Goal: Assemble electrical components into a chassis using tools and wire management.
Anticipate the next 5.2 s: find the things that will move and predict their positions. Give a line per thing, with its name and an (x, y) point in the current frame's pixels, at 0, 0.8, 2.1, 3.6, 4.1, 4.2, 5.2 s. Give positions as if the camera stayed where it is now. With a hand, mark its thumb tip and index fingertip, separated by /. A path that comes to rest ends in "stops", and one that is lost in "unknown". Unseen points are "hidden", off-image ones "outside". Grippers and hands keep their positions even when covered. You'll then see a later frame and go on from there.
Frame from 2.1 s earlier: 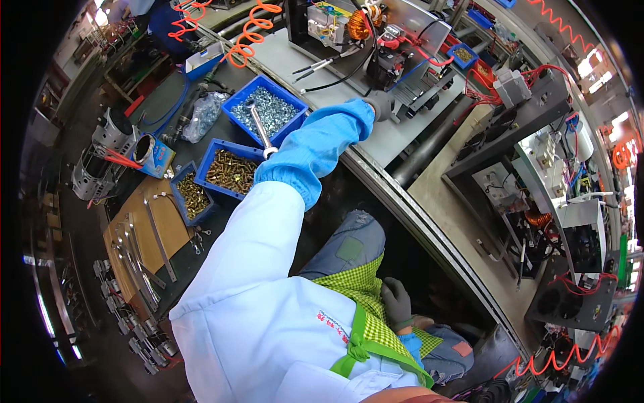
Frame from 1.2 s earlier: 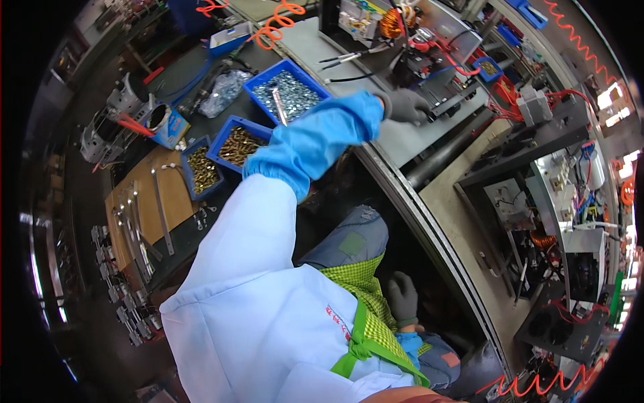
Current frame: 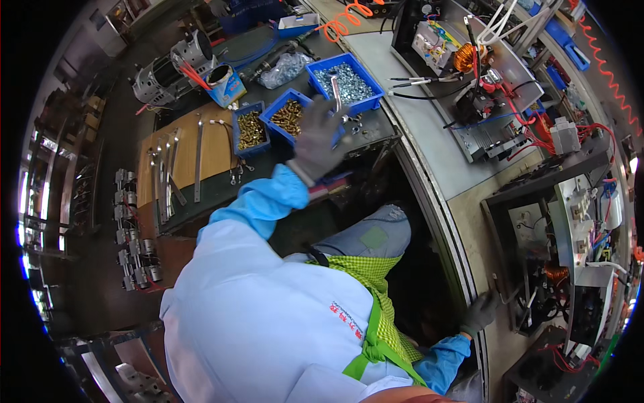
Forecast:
large blue bin of brass bolts: (287, 117) (294, 98) (292, 92) stops
left hand: (352, 136)/(347, 114) (302, 128)/(302, 107) (368, 120)/(386, 108) (361, 177)/(372, 181) (365, 173)/(375, 174) (365, 173)/(375, 174) (367, 149)/(377, 163)
right hand: (486, 295)/(495, 289) (487, 293)/(496, 287) (366, 142)/(373, 131) (358, 121)/(366, 118) (357, 127)/(367, 118) (359, 126)/(368, 119) (402, 133)/(403, 132)

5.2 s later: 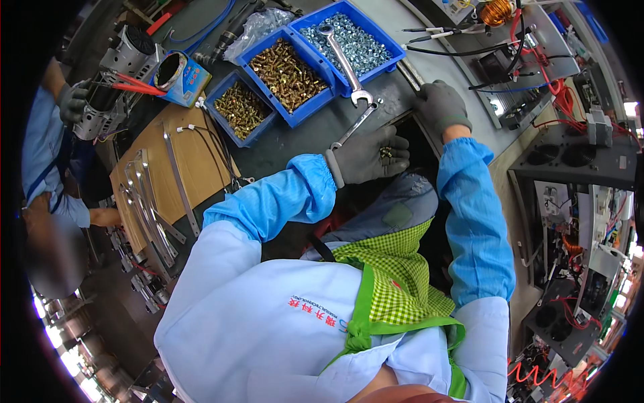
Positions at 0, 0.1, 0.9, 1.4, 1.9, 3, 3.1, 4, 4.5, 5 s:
handful of small screws: (386, 153) (387, 150) (388, 142) (386, 141) (390, 138) (387, 140) (387, 145) (388, 140) (380, 153) (433, 243)
left hand: (391, 128)/(403, 141) (394, 121)/(408, 131) (377, 104)/(408, 125) (380, 103)/(411, 122) (386, 123)/(413, 120) (387, 112)/(411, 123) (387, 113)/(410, 128) (380, 111)/(410, 126) (388, 135)/(402, 141) (439, 240)/(439, 237)
right hand: (423, 98)/(423, 95) (423, 96)/(423, 94) (427, 94)/(431, 94) (414, 91)/(417, 86) (419, 100)/(422, 94) (433, 103)/(418, 98) (436, 115)/(422, 109) (467, 148)/(420, 129) (459, 274)/(448, 266) (469, 264)/(460, 259)

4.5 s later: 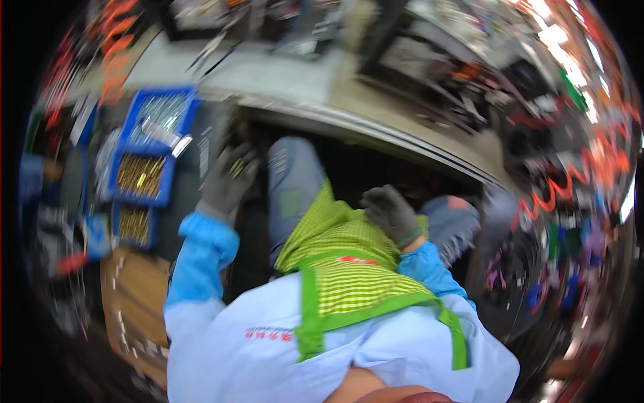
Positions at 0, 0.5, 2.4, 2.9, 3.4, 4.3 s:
handful of small screws: (238, 167) (346, 187) (466, 393) outside outside (531, 367)
left hand: (229, 150)/(246, 143) (347, 181)/(348, 178) (468, 397)/(462, 400) outside outside (534, 364)/(534, 367)
right hand: (390, 188)/(374, 192) (393, 173)/(382, 177) outside outside outside (509, 388)/(508, 385)

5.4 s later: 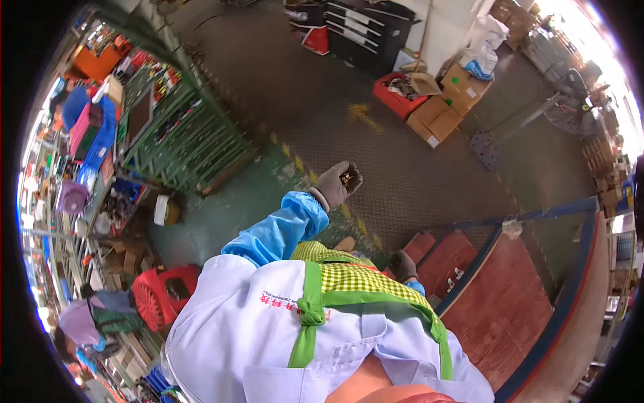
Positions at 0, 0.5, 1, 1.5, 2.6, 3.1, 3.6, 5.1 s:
handful of small screws: (347, 178) (379, 107) hidden hidden hidden hidden hidden hidden
left hand: (346, 163)/(351, 167) (376, 95)/(379, 98) (403, 50)/(399, 54) (390, 74)/(392, 75) (367, 202)/(372, 205) (292, 325)/(293, 326) (377, 339)/(383, 334) (453, 401)/(453, 400)
right hand: (399, 252)/(396, 256) (427, 330)/(429, 328) (420, 196)/(416, 200) (404, 204)/(399, 209) (279, 226)/(278, 231) (252, 277)/(253, 274) (229, 321)/(229, 320) outside

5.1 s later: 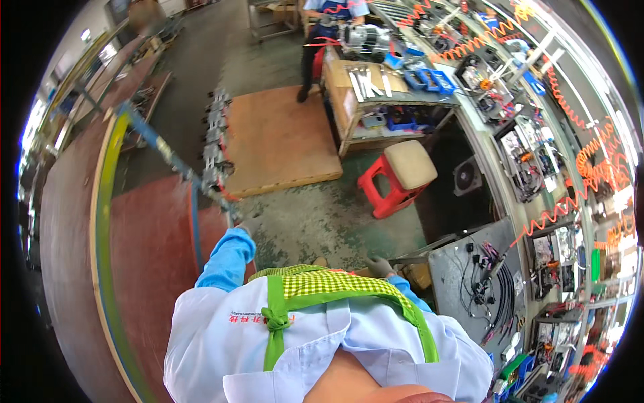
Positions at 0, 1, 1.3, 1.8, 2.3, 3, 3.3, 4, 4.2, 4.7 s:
left hand: (262, 218)/(262, 213) (375, 135)/(372, 136) (377, 157)/(373, 159) (418, 144)/(414, 144) (435, 144)/(430, 145) (514, 88)/(517, 88) (539, 105)/(542, 107) (543, 119)/(546, 117) stops
right hand: (366, 263)/(368, 262) (423, 264)/(421, 270) (430, 266)/(429, 276) (443, 279)/(442, 289) (466, 272)/(466, 280) (450, 217)/(445, 228) (498, 190)/(500, 199) (567, 204)/(571, 209) (575, 230)/(579, 237) (576, 244)/(576, 247)

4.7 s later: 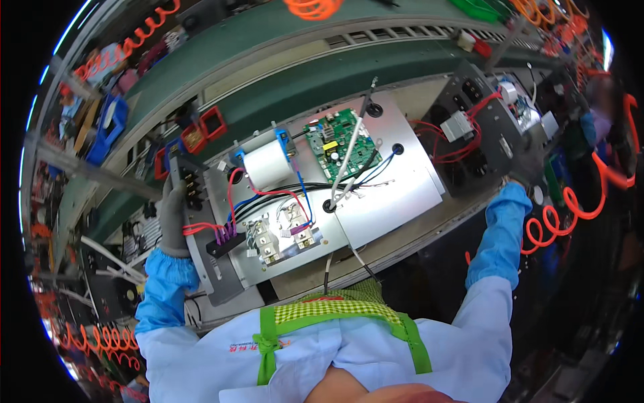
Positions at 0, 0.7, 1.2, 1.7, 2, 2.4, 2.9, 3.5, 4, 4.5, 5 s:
chassis with white capacitor and green board: (317, 191) (361, 176) (350, 184) stops
chassis with copper coil and white cables: (126, 267) (126, 267) (126, 267) (126, 267) (144, 312) (166, 294) (207, 238) (210, 254) (203, 271) stops
beige pallet board: (362, 257) (374, 243) (356, 198) stops
light grey pallet board: (227, 300) (227, 300) (227, 300) (227, 300) (184, 305) (206, 299) (251, 269) (245, 284) (237, 299) stops
left hand: (179, 183)/(182, 167) (255, 153)/(252, 135) (261, 238)/(260, 222) (157, 313)/(154, 316) (148, 296)/(145, 299) (181, 289)/(175, 286) (216, 273)/(205, 266) (218, 272)/(208, 264) (166, 256)/(156, 247) (154, 191)/(153, 185) (145, 232)/(144, 220)
right hand: (526, 135)/(529, 135) (467, 169)/(485, 144) (241, 258)/(235, 249) (205, 282)/(197, 277) (204, 281)/(200, 274) (226, 269)/(226, 265) (270, 206)/(271, 188) (271, 219)/(271, 203) (249, 214)/(244, 207) (257, 134)/(269, 115) (239, 218)/(237, 206)

